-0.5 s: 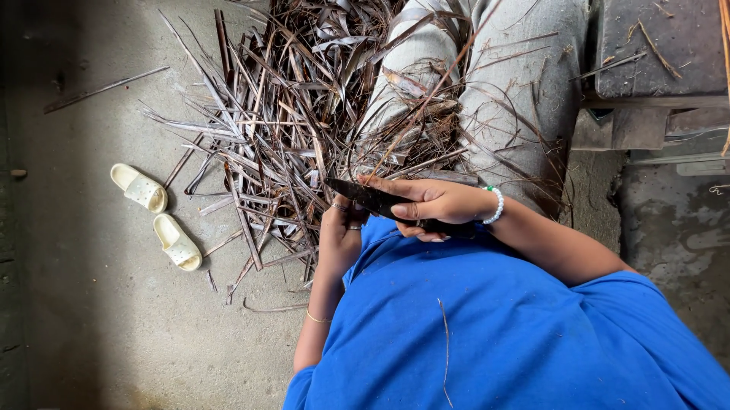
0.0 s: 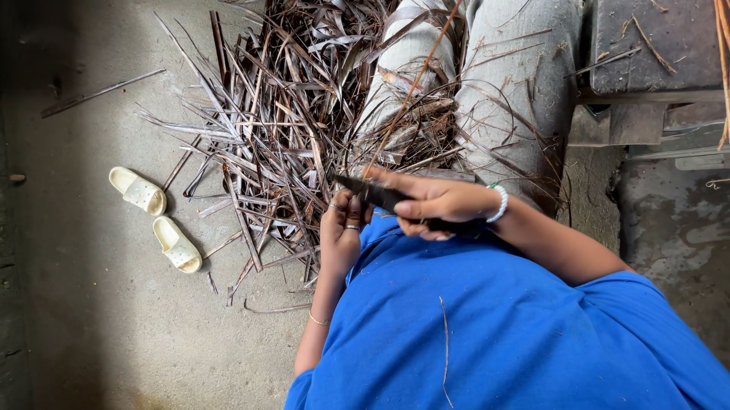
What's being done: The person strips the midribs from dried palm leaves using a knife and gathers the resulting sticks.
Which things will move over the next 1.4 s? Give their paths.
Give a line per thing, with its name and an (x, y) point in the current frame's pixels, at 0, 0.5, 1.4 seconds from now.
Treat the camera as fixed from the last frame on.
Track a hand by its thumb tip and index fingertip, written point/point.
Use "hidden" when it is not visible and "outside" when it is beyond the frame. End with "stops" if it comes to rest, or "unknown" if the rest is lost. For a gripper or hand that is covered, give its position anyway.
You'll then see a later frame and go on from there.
black knife: (404, 206) (425, 176) (444, 146)
thin brown palm midrib: (412, 91) (418, 93) (428, 95)
left hand: (357, 203)/(366, 203) (356, 208)/(368, 205) (348, 220)/(358, 225)
right hand: (400, 204)/(367, 170) (420, 181)/(391, 136) (443, 145)/(424, 96)

